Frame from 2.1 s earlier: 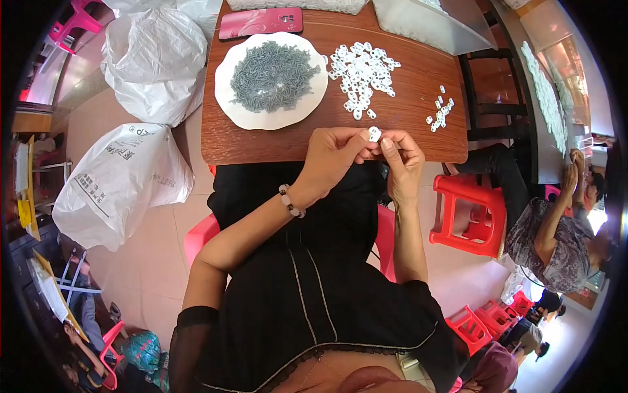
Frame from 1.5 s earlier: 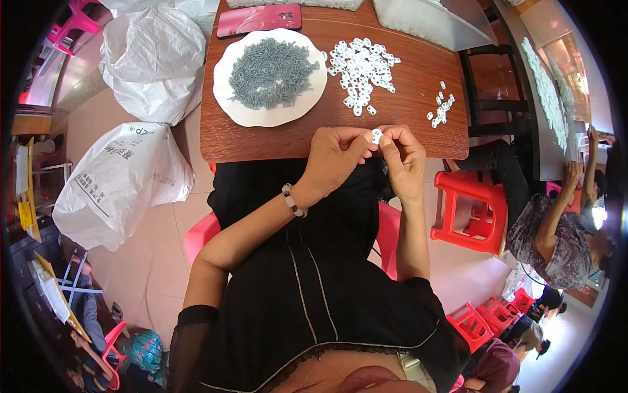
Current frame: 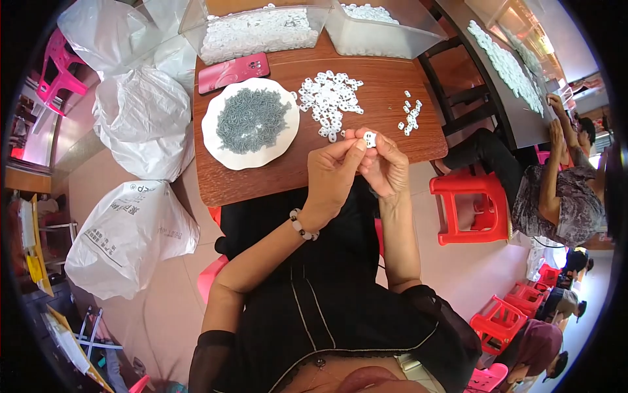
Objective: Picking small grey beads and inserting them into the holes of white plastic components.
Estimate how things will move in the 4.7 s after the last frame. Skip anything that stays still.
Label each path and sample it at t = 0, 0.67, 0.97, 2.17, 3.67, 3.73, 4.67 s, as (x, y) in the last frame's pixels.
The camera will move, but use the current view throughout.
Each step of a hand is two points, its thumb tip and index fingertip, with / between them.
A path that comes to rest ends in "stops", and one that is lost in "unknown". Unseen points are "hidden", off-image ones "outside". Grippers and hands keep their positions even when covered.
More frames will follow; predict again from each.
white plastic component: (370, 140) (348, 152) (336, 154) (327, 176) (323, 178) stops
left hand: (361, 145)/(372, 146) (341, 161)/(350, 155) (329, 162)/(339, 158) (319, 176)/(325, 178) (315, 178)/(320, 178) (314, 178)/(320, 178) (313, 173)/(319, 181)
right hand: (385, 134)/(358, 132) (365, 147)/(334, 144) (354, 146)/(324, 146) (329, 186)/(314, 161) (327, 190)/(311, 163) (326, 189)/(311, 163) (324, 180)/(308, 164)

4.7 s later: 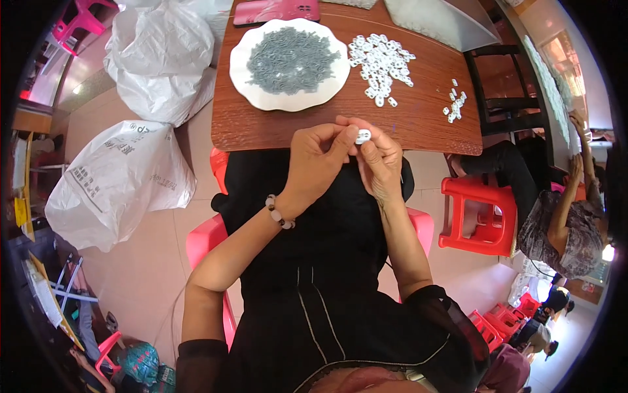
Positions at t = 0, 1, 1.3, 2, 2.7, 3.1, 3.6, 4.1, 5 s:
white plastic component: (363, 136) (473, 48) hidden hidden hidden hidden hidden hidden hidden
white plastic component: (392, 101) (392, 101) (392, 101) (392, 101) (389, 98) (389, 99) (390, 100) (390, 101) (366, 88)
left hand: (355, 131)/(357, 143) (342, 120)/(349, 135) (343, 121)/(350, 137) stops
right hand: (368, 141)/(350, 120) (480, 52)/(470, 41) (475, 6)/(470, 5) outside (392, 101)/(397, 95) (392, 101)/(396, 99) (392, 100)/(386, 101) (379, 101)/(388, 102) (369, 76)/(363, 73)

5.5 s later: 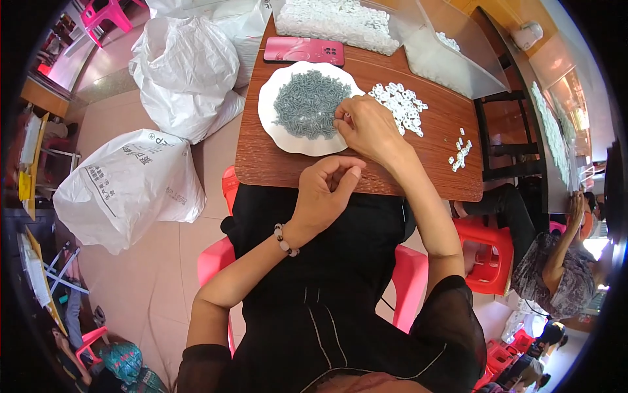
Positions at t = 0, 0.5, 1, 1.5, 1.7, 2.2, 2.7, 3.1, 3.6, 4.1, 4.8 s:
white plastic component: (374, 129) (361, 114) (359, 136) (358, 133) (354, 135) (340, 134) (346, 121) (363, 152) (382, 168) (378, 165) (387, 169)
small grey bead: hidden (338, 119) (336, 140) (334, 133) (329, 134) (320, 133) (332, 142) (341, 150) (358, 165) (356, 166) (360, 172)
left hand: (359, 172)/(364, 167) (325, 137)/(334, 138) (330, 140)/(336, 143) (327, 139)/(329, 140) (327, 140)/(326, 136) (315, 132)/(319, 135) (313, 131)/(316, 135) (335, 148)/(341, 156) (351, 162)/(357, 172) (349, 163)/(354, 168) (355, 169)/(358, 175)
right hand: (341, 122)/(344, 117) (345, 119)/(345, 123) (344, 143)/(346, 139) (341, 134)/(343, 135) (336, 136)/(338, 141) (329, 138)/(332, 134) (340, 128)/(339, 120) (349, 156)/(352, 150) (366, 167)/(368, 166) (370, 168)/(367, 159) (381, 176)/(382, 169)

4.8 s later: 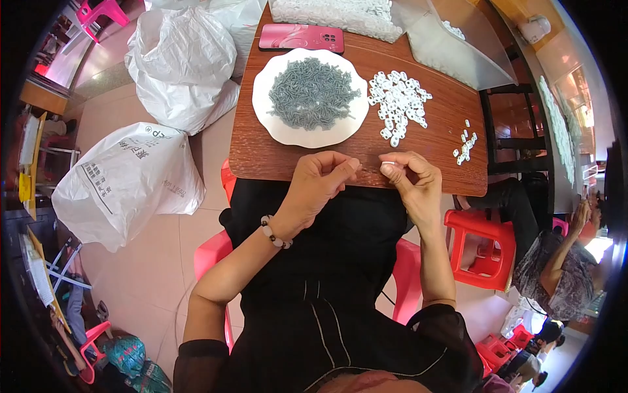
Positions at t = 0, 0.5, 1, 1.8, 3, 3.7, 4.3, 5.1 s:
white plastic component: (389, 163) (368, 169) (372, 170) (372, 173) stops
left hand: (355, 162)/(358, 168) (359, 166)/(360, 171) (359, 167)/(359, 173) (362, 171)/(364, 174) stops
right hand: (383, 169)/(384, 162) (370, 172)/(371, 169) (375, 173)/(375, 175) (377, 173)/(375, 177) (371, 174)/(373, 183) (374, 174)/(374, 183) (380, 172)/(376, 179) (373, 175)/(375, 184)

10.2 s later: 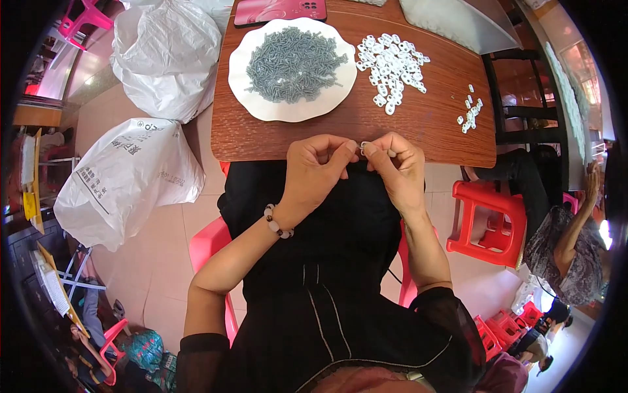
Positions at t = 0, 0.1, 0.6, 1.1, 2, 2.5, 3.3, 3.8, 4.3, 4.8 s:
white plastic component: (364, 147) (365, 148) (364, 149) (363, 151) (361, 154) (366, 148) (406, 127) (379, 102) stops

